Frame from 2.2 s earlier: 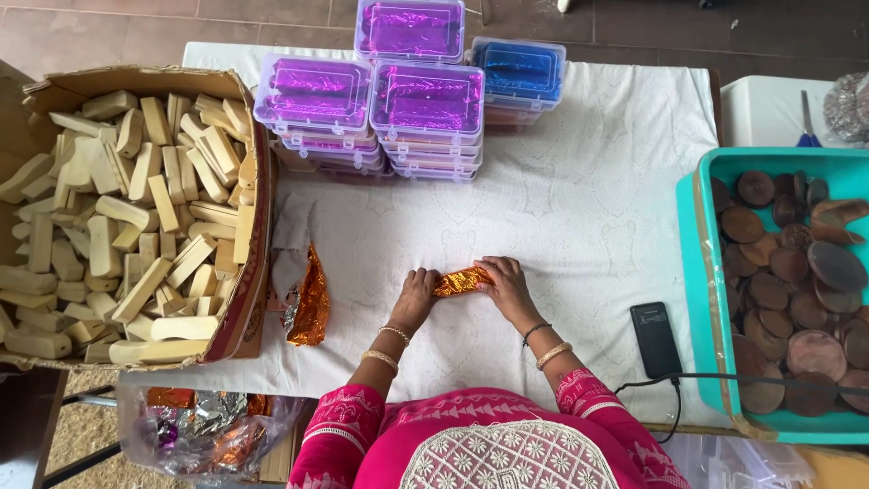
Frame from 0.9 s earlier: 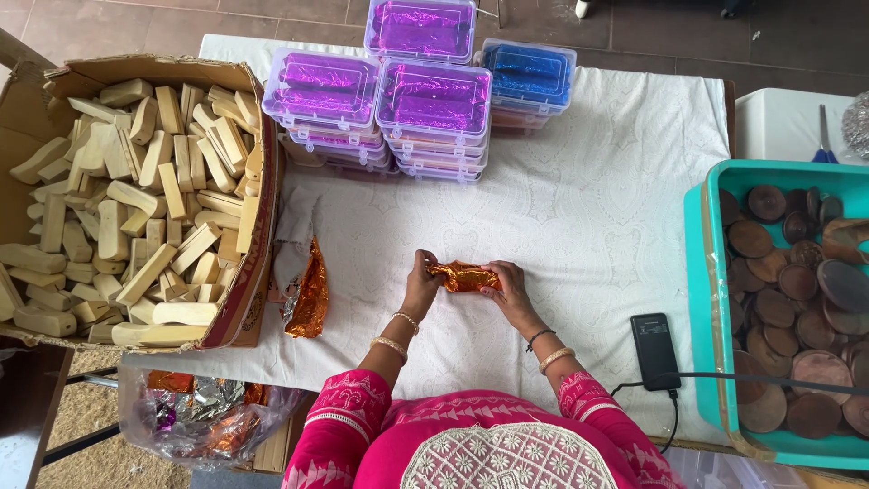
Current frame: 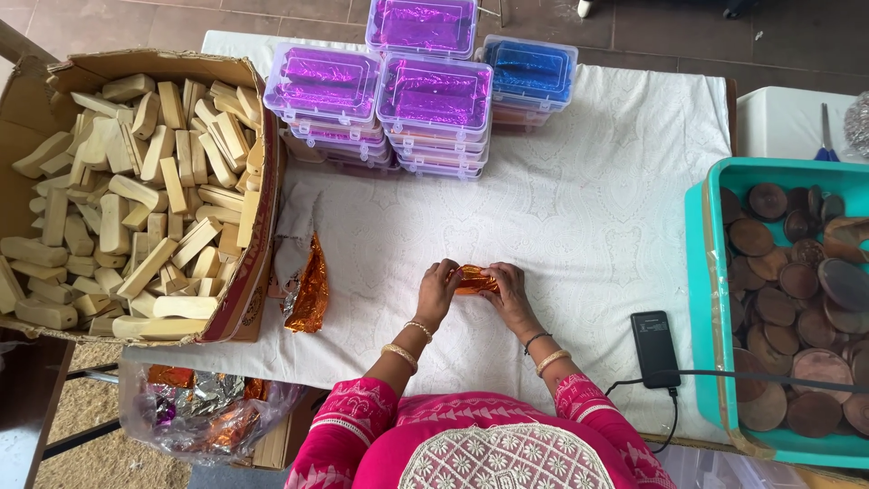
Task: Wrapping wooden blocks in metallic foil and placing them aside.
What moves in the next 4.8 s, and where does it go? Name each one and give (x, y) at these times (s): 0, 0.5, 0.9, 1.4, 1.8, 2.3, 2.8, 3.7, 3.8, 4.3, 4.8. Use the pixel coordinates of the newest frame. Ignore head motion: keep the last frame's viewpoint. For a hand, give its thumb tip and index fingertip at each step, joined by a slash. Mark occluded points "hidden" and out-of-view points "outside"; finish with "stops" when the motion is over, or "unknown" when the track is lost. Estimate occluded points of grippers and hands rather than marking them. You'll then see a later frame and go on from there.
orange foil-wrapped bundle: (472, 280) (475, 277) (475, 272) (493, 251) (501, 216) stops
left hand: (462, 273)/(459, 268) (456, 264)/(458, 262) (465, 280)/(461, 262) (474, 252)/(466, 234) (487, 215)/(476, 204) (489, 213)/(474, 202) (470, 244)/(461, 230) (374, 369)/(369, 343) (372, 371)/(366, 346) (363, 361)/(361, 349) (282, 300)/(284, 302)
right hand: (478, 296)/(482, 270) (478, 291)/(484, 262) (482, 287)/(493, 258) (497, 256)/(511, 241) (524, 210)/(523, 200) (531, 202)/(538, 194) (522, 266)/(532, 250) (520, 341)/(522, 319) (520, 342)/(521, 321) (516, 340)/(517, 320) (517, 347)/(519, 327)

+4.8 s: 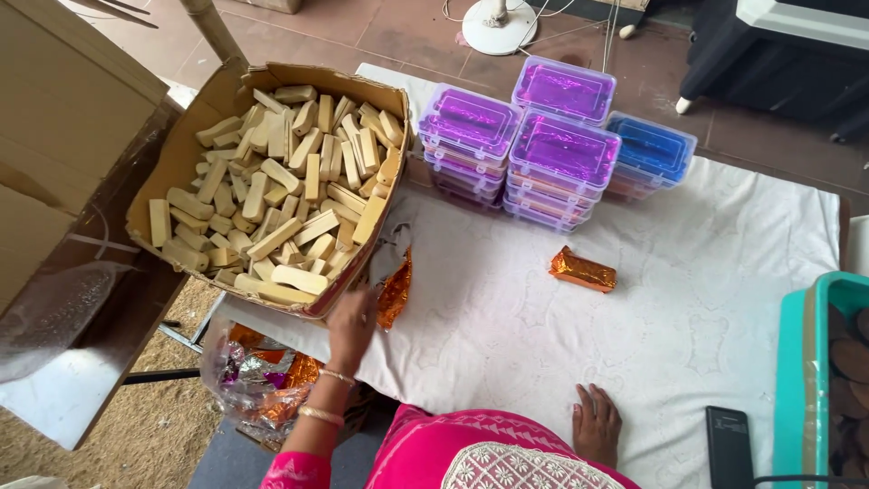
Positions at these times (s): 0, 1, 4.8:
left hand: (374, 297)/(376, 299) (336, 233)/(314, 219) unknown
right hand: (575, 405)/(580, 386) (576, 405)/(580, 388) (522, 365)/(527, 370)

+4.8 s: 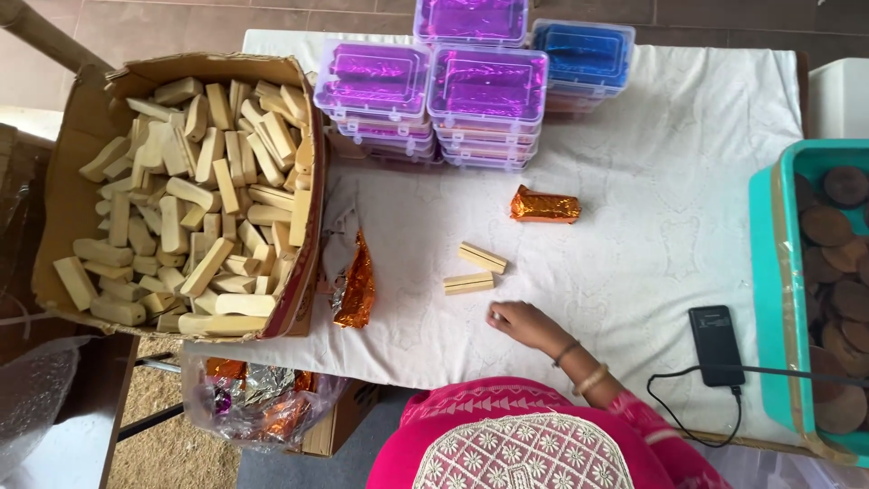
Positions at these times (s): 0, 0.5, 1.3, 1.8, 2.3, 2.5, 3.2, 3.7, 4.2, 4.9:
orange and silver foil sheet: (354, 287) (354, 287) (382, 290) (415, 302) (413, 293) (412, 296) (462, 286) (471, 292) (494, 302) (496, 222)
phone in pink cartoon case: hidden hidden (328, 290) (365, 296) (369, 263) (359, 251) (357, 247) (363, 245) (355, 253) (360, 261)
right hand: (488, 322)/(495, 324) (413, 317)/(399, 296) (404, 327)/(394, 297) (436, 346)/(427, 313) (452, 325)/(443, 317) (458, 323)/(451, 316) (512, 328)/(503, 323) (519, 334)/(509, 327) (532, 348)/(525, 335) (465, 253)/(479, 218)

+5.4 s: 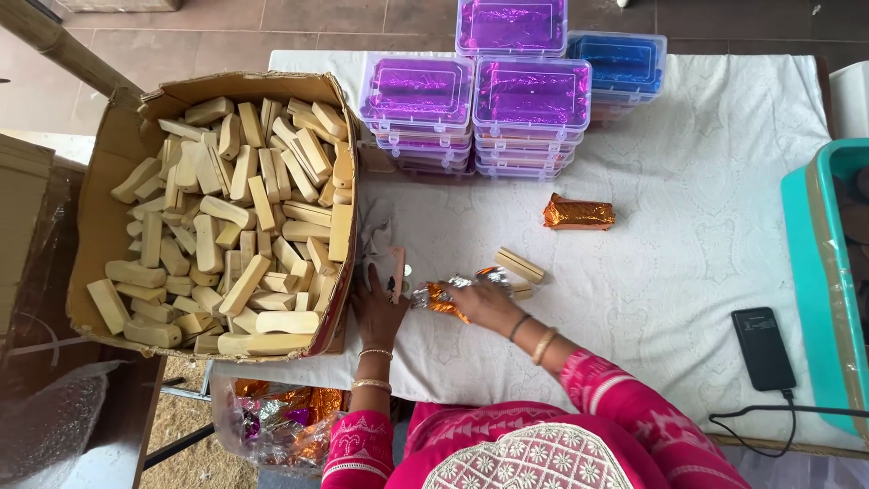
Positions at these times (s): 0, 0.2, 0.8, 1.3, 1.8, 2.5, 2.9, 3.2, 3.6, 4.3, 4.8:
orange and silver foil sheet: (452, 293) (436, 289) (440, 295) (506, 304) (568, 327) (569, 328) (568, 321) stops
pale wooden block: (517, 291) (517, 291) (517, 291) (517, 291) (517, 291) (517, 291) (515, 288) (501, 275) (556, 296) (565, 295) (563, 299)
pale wooden block: (520, 265) (520, 265) (520, 265) (520, 265) (520, 265) (520, 265) (520, 265) (520, 265) (520, 265) (502, 248) (552, 273)
left hand: (405, 296)/(370, 265) (406, 297)/(369, 265) (406, 298)/(371, 268) (439, 291)/(417, 268) (540, 329)/(531, 287) (527, 316)/(519, 295) (508, 305)/(512, 282) (493, 291)/(488, 279) (538, 302)/(541, 289) (498, 264)/(494, 252) (525, 279)/(527, 272)
right hand: (462, 289)/(441, 277) (436, 295)/(427, 286) (434, 301)/(413, 280) (538, 292)/(530, 281) (583, 312)/(584, 289) (559, 334)/(561, 315) (566, 332)/(563, 292) (562, 323)/(558, 292) (568, 302)/(558, 282) (572, 305)/(578, 288) (585, 294)/(584, 281)

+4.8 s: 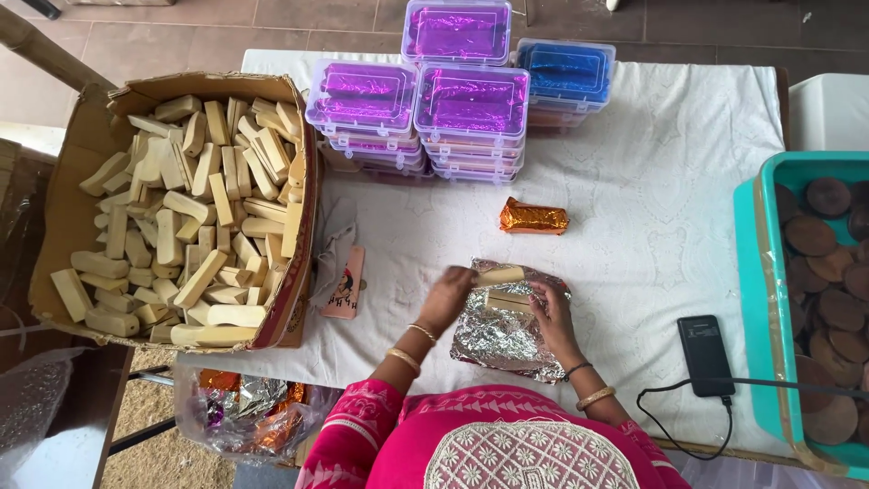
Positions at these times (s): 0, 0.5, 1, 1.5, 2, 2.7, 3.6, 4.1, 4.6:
pale wooden block: (498, 276) (498, 258) (498, 258) (498, 258) (498, 258) (498, 258) (499, 252) (498, 311) (496, 292)
small white wiping cloth: (335, 253) (336, 233) (525, 287) (513, 285) (540, 286) (508, 302) (561, 294) (507, 315) (552, 334)
left hand: (470, 281)/(474, 274) (362, 282)/(337, 249) (514, 333)/(527, 320) (493, 308)/(500, 299) (496, 316)/(498, 301) (480, 315)/(490, 300) (485, 264)/(484, 255) (500, 329)/(498, 318) (481, 303)/(477, 295)
right hand: (529, 298)/(531, 284) (535, 299)/(536, 289) (537, 297)/(527, 287) (517, 305)/(520, 294) (533, 317)/(517, 291) (516, 322)/(503, 305) (553, 306)/(556, 290) (508, 334)/(507, 299) (556, 319)/(565, 324)

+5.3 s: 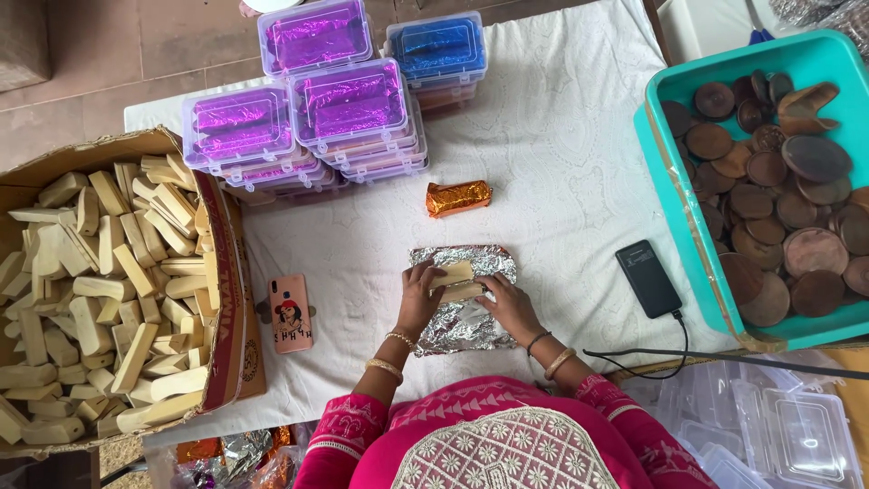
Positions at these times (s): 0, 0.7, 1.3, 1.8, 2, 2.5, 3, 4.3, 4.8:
pale wooden block: (463, 291) (452, 284) (455, 277) (448, 287) (445, 291) (468, 284) stops
small white wiping cloth: (490, 297) (490, 304) (498, 304) (448, 268) (461, 273) (503, 273) (468, 279) (279, 295) (281, 301)
left hand: (444, 289)/(444, 275) (443, 297)/(442, 278) (440, 285)/(440, 264) (446, 304)/(442, 273) (446, 305)/(438, 275) (457, 298)/(451, 266) (458, 302)/(452, 267) (304, 307)/(280, 295) (361, 297)/(349, 278)
right hand: (476, 300)/(479, 282) (490, 284)/(484, 284) (511, 284)/(505, 287) (463, 292)/(452, 274) (472, 294)/(456, 272) (507, 277)/(510, 264) (466, 290)/(474, 267) (488, 296)/(487, 283) (488, 300)/(488, 266)

